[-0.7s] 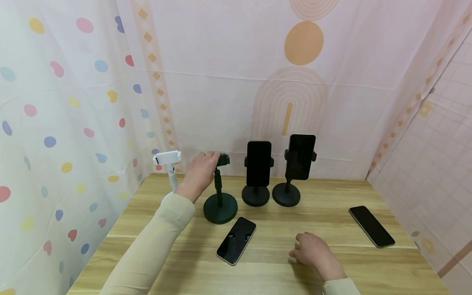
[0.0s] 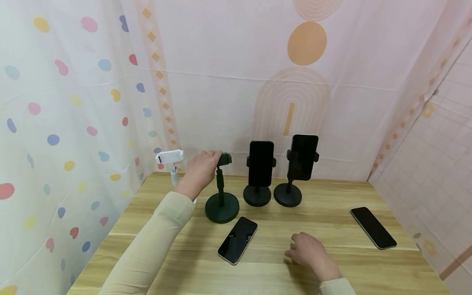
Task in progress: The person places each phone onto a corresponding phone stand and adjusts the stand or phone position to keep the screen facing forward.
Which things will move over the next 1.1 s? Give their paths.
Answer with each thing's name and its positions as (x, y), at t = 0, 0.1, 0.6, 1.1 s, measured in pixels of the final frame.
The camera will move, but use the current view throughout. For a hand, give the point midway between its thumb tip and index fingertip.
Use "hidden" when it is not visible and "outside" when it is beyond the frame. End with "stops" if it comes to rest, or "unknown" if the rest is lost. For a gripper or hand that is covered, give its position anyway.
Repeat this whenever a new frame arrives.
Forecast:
right hand: (278, 245) (277, 245) (281, 244) (293, 239)

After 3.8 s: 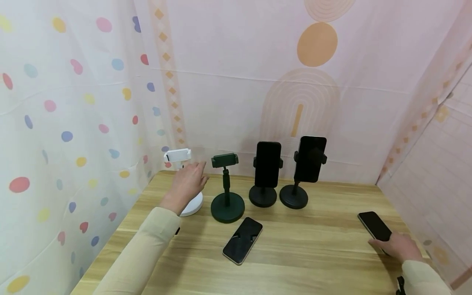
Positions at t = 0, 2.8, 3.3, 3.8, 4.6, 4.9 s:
black smartphone: hidden hidden (358, 224) (348, 222) (330, 224) (322, 224)

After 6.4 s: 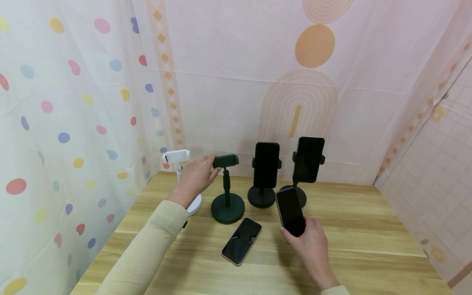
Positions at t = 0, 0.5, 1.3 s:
black smartphone: (291, 213) (283, 208) (263, 201)
right hand: (280, 222) (271, 217) (253, 210)

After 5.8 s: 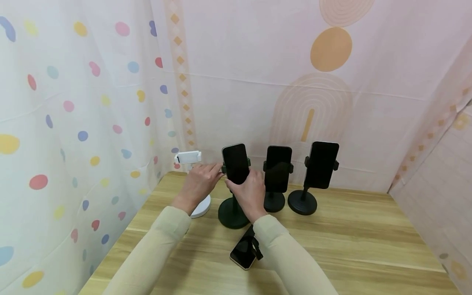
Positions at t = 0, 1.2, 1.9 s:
right hand: (226, 174) (233, 161) (234, 162)

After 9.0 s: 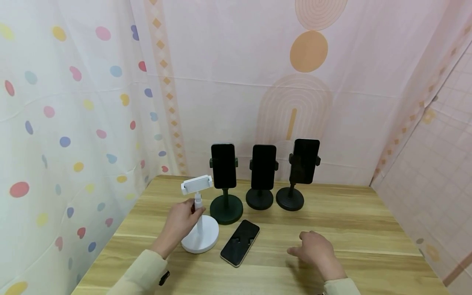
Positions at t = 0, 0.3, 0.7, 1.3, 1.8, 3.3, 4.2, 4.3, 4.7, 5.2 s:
white phone stand: (198, 211) (204, 214) (212, 218) (230, 217) (249, 210) stops
black smartphone with gold edge: (240, 243) (240, 243) (242, 245) (259, 249) (272, 252) stops
left hand: (191, 208) (197, 211) (205, 214) (223, 213) (241, 207) (239, 180) (242, 179) (242, 179) (242, 178) (231, 181)
right hand: (282, 243) (283, 242) (282, 241) (283, 240) (284, 241) (283, 242) (283, 244) (282, 245) (277, 246) (269, 249)

